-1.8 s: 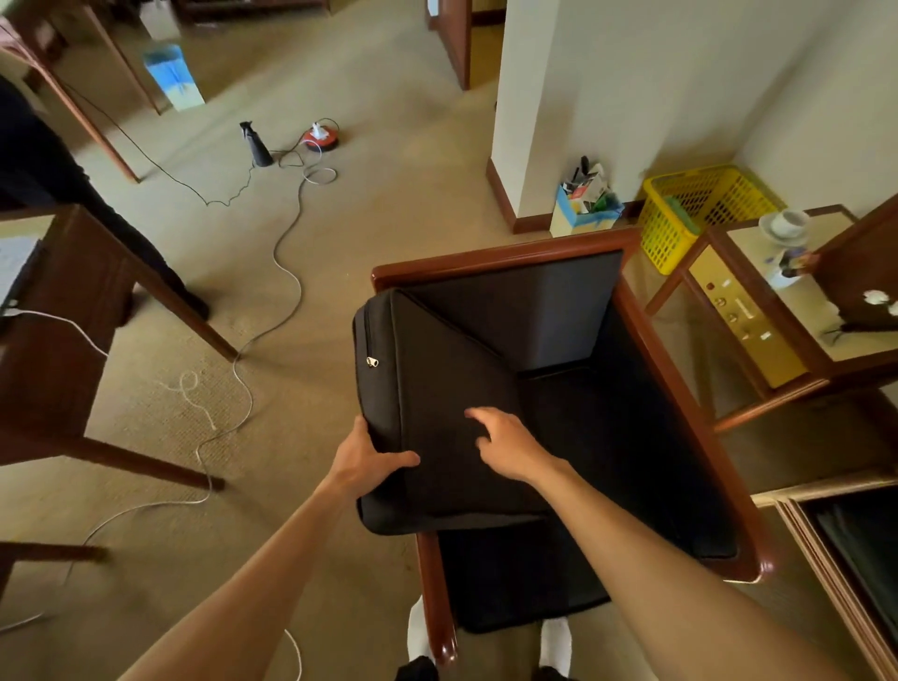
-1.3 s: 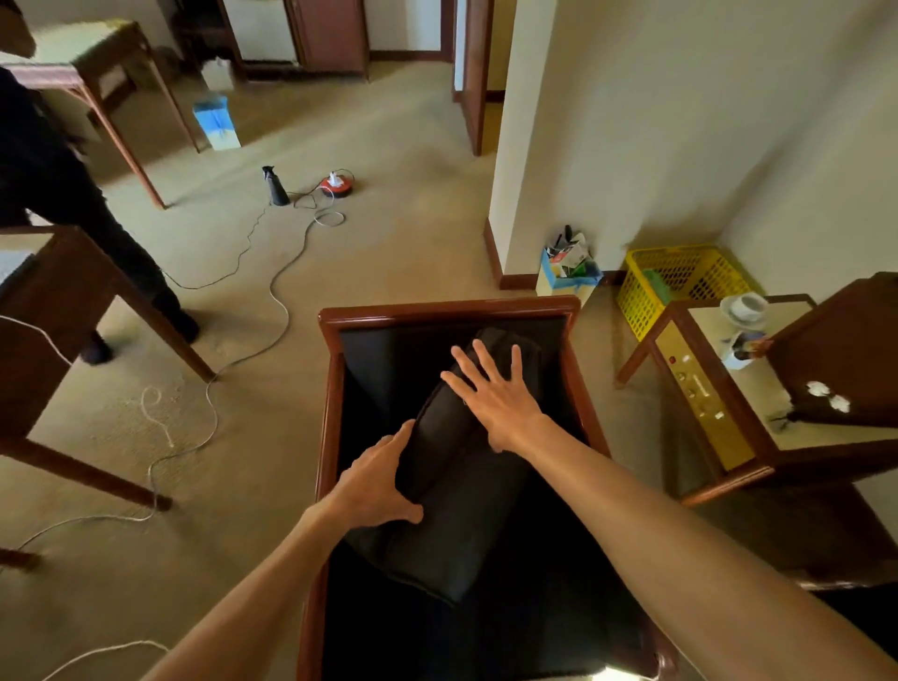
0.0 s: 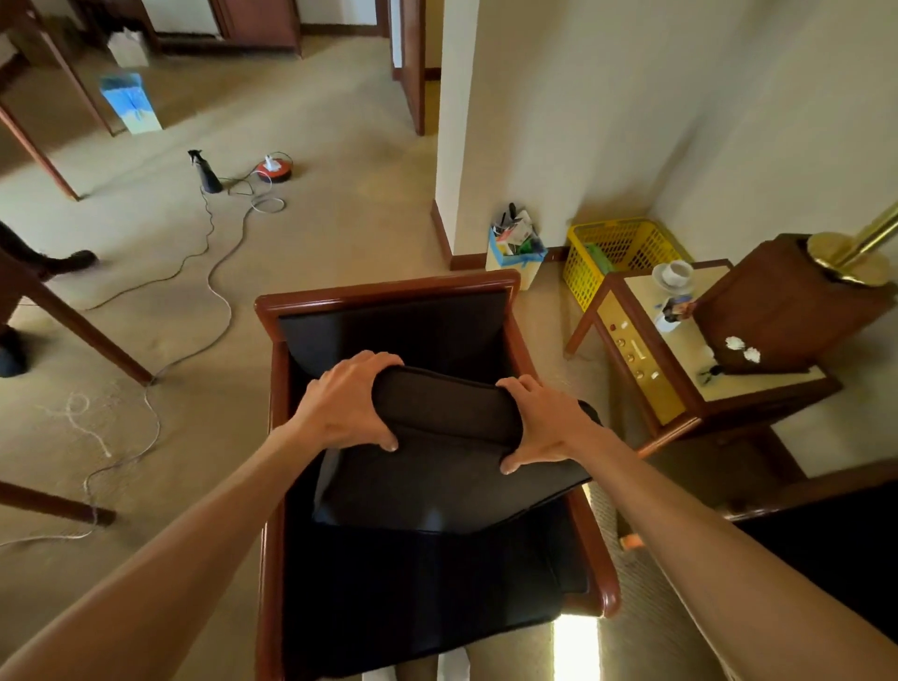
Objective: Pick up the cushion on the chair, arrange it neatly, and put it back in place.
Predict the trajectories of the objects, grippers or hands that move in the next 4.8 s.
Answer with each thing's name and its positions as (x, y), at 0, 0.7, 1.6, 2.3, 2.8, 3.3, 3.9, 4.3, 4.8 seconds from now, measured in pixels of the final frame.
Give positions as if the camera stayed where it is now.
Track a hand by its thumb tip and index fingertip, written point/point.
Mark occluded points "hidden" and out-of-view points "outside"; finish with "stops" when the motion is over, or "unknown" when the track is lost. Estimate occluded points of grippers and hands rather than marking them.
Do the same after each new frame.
black cushion: (446, 452) (461, 456) (421, 465) (397, 424) (407, 370) (415, 356) (404, 351) (414, 351) (406, 345)
left hand: (403, 443)/(405, 360) (416, 484)/(400, 407) (424, 490)/(417, 406) (324, 454)/(336, 390) (362, 391)/(364, 344) (376, 376)/(381, 333) (354, 388)/(355, 320) (346, 381)/(355, 333) (350, 383)/(348, 317)
right hand: (498, 472)/(495, 390) (467, 458)/(470, 371) (478, 474)/(460, 398) (432, 434)/(426, 384) (461, 373)/(446, 331) (458, 379)/(454, 335) (446, 360)/(448, 307) (470, 379)/(471, 328) (462, 367)/(457, 316)

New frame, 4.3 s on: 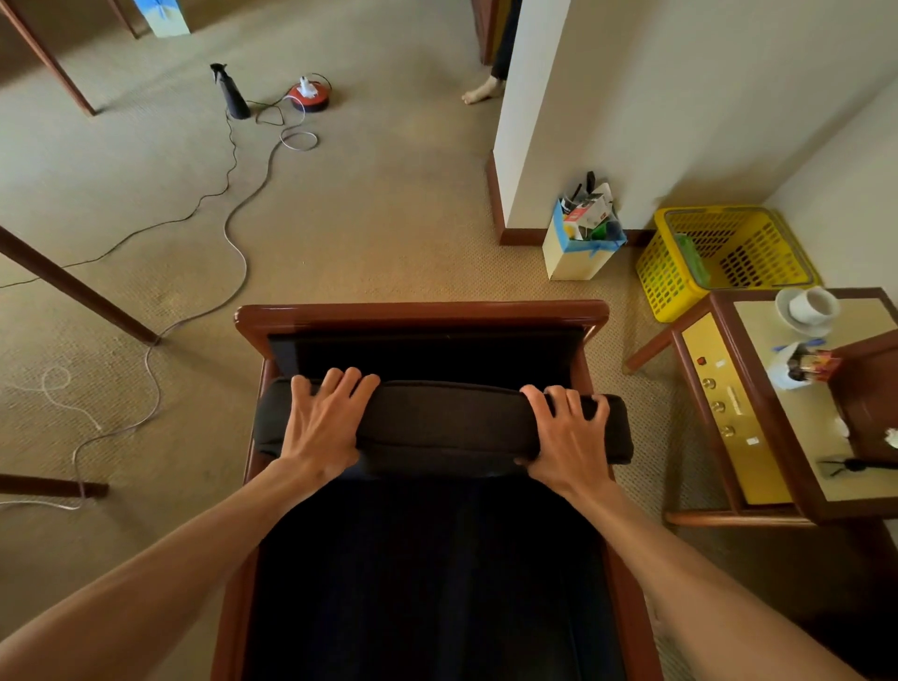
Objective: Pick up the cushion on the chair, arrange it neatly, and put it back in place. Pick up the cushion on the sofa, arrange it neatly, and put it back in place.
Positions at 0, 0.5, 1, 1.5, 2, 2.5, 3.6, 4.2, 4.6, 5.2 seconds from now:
black cushion: (442, 428) (433, 417) (433, 407) (432, 405) (437, 412) (436, 421) hidden hidden hidden hidden
left hand: (342, 459)/(361, 386) (349, 455)/(354, 363) (380, 448)/(365, 355) (340, 423)/(343, 347) (354, 434)/(354, 352) (381, 415)/(373, 360) unknown
right hand: (518, 470)/(529, 395) (508, 445)/(511, 376) (502, 415)/(503, 345) (512, 420)/(517, 342) (518, 424)/(522, 350) (536, 407)/(530, 351) unknown

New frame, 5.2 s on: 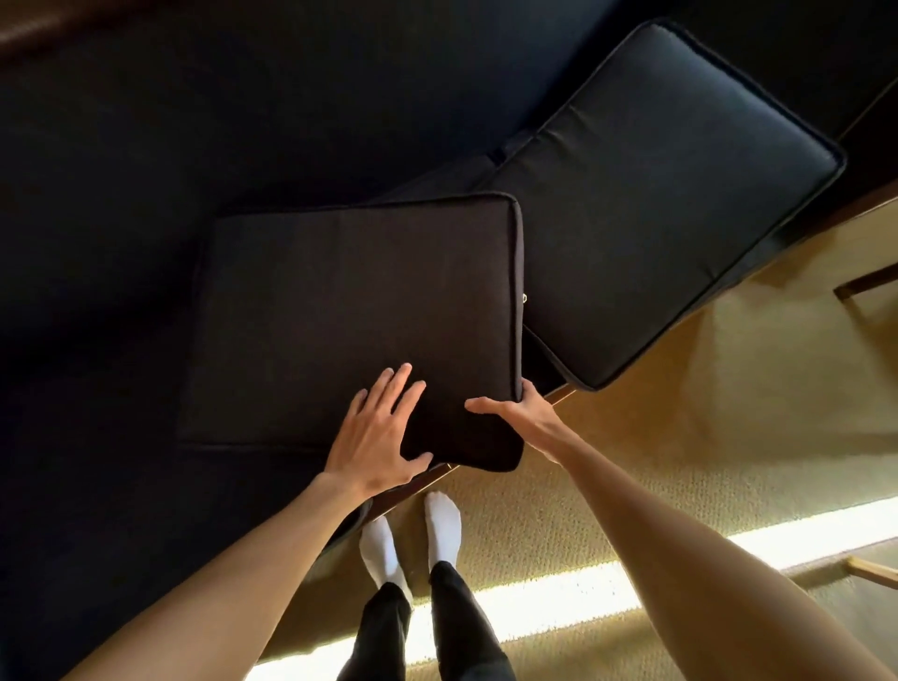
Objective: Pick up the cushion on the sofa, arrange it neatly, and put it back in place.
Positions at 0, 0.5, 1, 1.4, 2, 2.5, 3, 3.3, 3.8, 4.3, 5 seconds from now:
black cushion: (358, 330) (317, 308) (245, 190) (218, 152) (48, 240) outside (62, 374) (27, 349) outside outside outside
left hand: (433, 452)/(422, 381) (346, 447)/(300, 323) (131, 314)/outside (94, 244)/outside outside outside outside outside outside outside outside
right hand: (466, 406)/(507, 385) (372, 290)/(426, 336) (162, 81)/outside (80, 121)/outside outside (85, 266)/(8, 99) (10, 364)/outside outside outside outside outside

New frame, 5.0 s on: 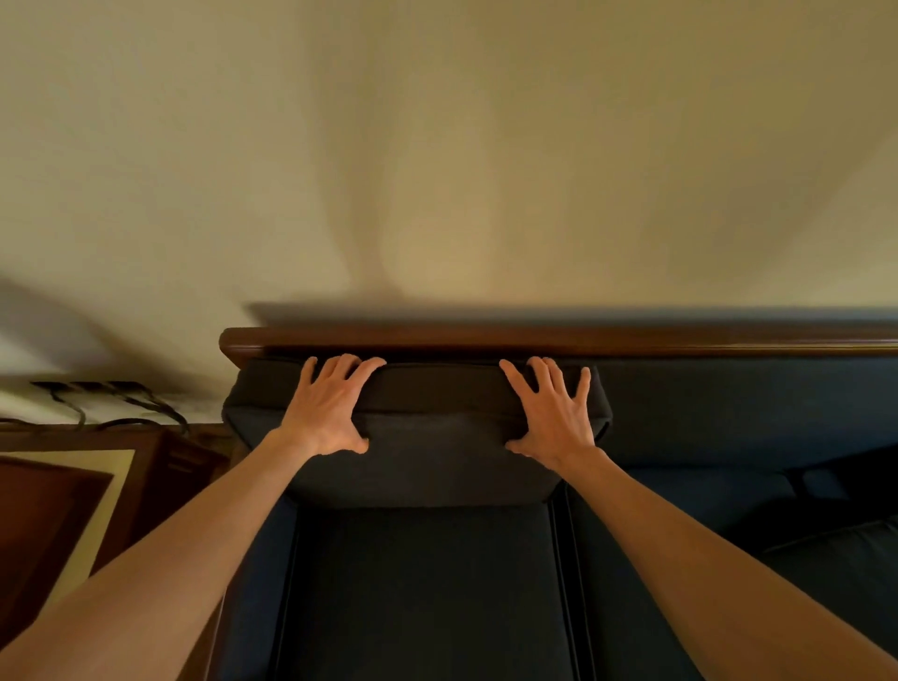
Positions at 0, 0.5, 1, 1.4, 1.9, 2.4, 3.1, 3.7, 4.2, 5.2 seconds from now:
black cushion: (845, 590) (845, 590) (845, 590) (845, 590) (845, 590) outside outside outside outside outside
left hand: (371, 443)/(379, 355) (421, 444)/(422, 364) (444, 435)/(436, 362) (776, 513)/(752, 459) outside outside outside outside outside (772, 481)/(783, 397)
right hand: (505, 441)/(508, 355) (493, 433)/(487, 362) (528, 437)/(507, 374) (835, 533)/(814, 461) outside outside outside outside outside (896, 479)/(861, 408)

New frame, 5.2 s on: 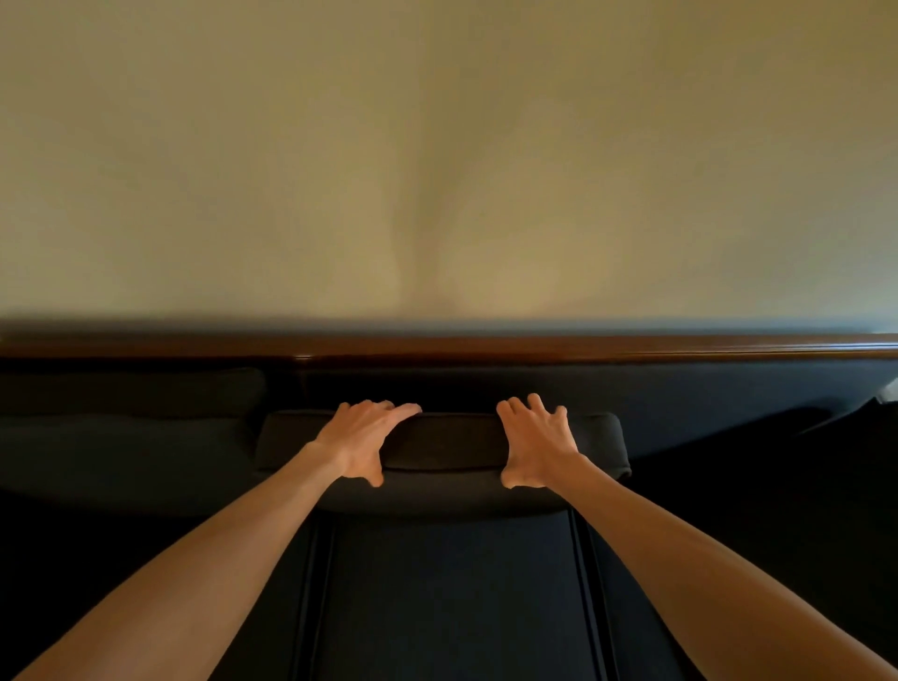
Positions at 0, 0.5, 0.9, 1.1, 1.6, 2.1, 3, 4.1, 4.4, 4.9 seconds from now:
black cushion: (443, 461) (447, 440) (446, 434) (443, 439) (432, 439) (414, 430) stops
black cushion: (814, 527) (814, 527) (814, 527) (814, 527) (814, 527) (814, 527) outside outside outside outside
left hand: (380, 481)/(417, 401) (389, 440)/(405, 368) (389, 424)/(408, 357) (386, 430)/(408, 363) (370, 430)/(401, 372) (672, 437)/(666, 421) outside outside outside outside
right hand: (505, 478)/(501, 411) (496, 443)/(503, 363) (498, 430)/(502, 351) (499, 433)/(507, 357) (521, 440)/(513, 372) (749, 453)/(726, 427) outside outside outside outside

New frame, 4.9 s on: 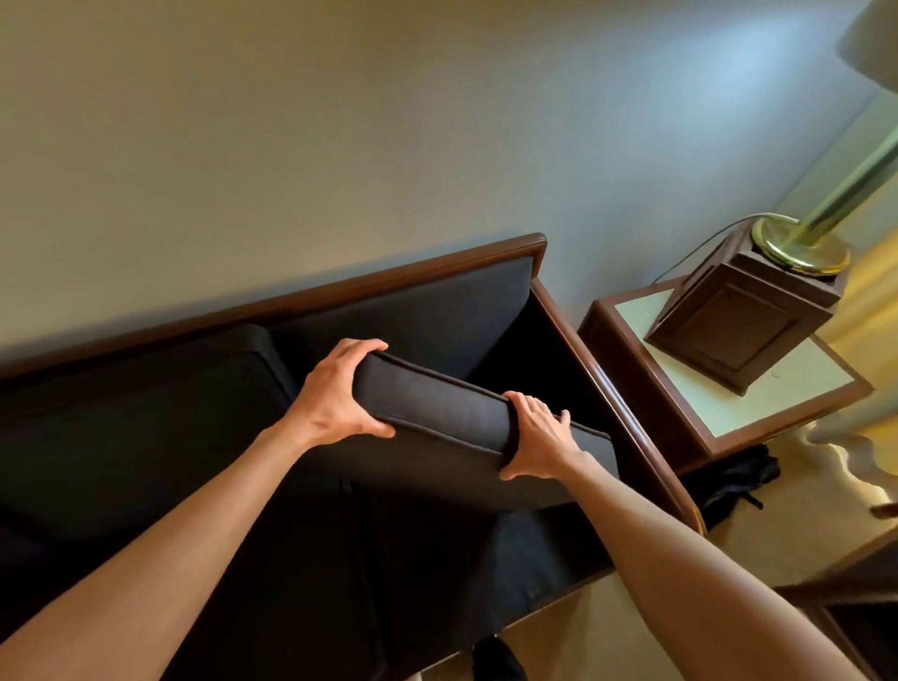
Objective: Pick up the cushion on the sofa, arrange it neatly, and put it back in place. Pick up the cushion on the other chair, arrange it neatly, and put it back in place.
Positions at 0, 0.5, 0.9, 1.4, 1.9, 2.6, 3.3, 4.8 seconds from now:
black cushion: (456, 435) (452, 435) (448, 423) (439, 362) (440, 347) (436, 335) (461, 336) hidden
left hand: (397, 432)/(387, 345) (344, 479)/(328, 417) (395, 466)/(376, 388) (384, 386)/(377, 335) (392, 369)/(382, 318) (379, 343)/(377, 301) (466, 287)/(450, 277) outside
right hand: (499, 478)/(504, 393) (478, 450)/(455, 392) (506, 438)/(468, 365) (494, 357)/(466, 312) (490, 338)/(462, 291) (486, 318)/(469, 278) (533, 291)/(517, 276) outside

